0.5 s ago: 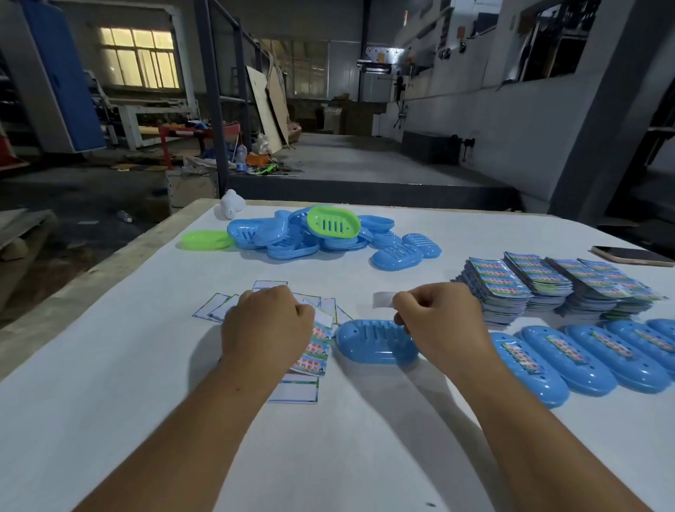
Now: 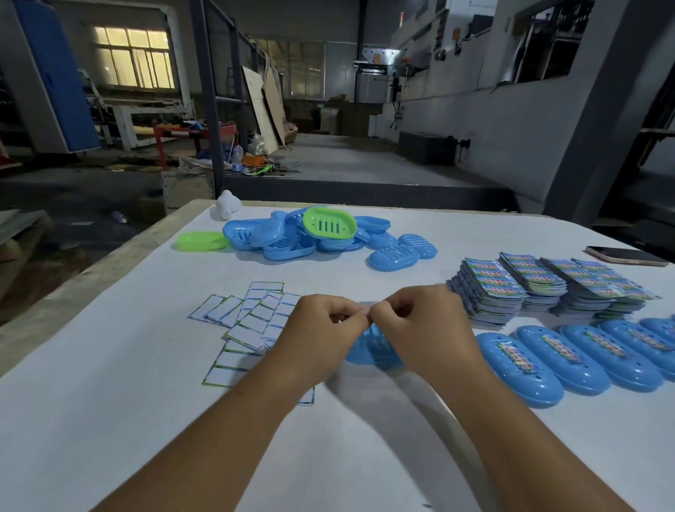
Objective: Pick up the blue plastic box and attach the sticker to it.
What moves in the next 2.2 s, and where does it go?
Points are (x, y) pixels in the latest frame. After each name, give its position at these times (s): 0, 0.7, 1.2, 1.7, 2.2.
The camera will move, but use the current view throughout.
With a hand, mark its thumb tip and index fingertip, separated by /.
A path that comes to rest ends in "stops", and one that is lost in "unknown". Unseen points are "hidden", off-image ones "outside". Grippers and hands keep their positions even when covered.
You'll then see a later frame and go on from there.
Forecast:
blue plastic soap box: (373, 346) (373, 346) (373, 346) (373, 346) (421, 365)
small colorful sticker: (367, 307) (370, 312) (374, 320) (379, 330) (417, 346)
left hand: (368, 312)/(376, 319) (362, 307)/(362, 320) (364, 306)/(354, 329) (372, 321)/(350, 330) (351, 309)/(350, 304)
right hand: (379, 305)/(389, 330) (378, 299)/(383, 320) (382, 316)/(394, 330) (379, 328)/(397, 314) (397, 356)/(401, 326)

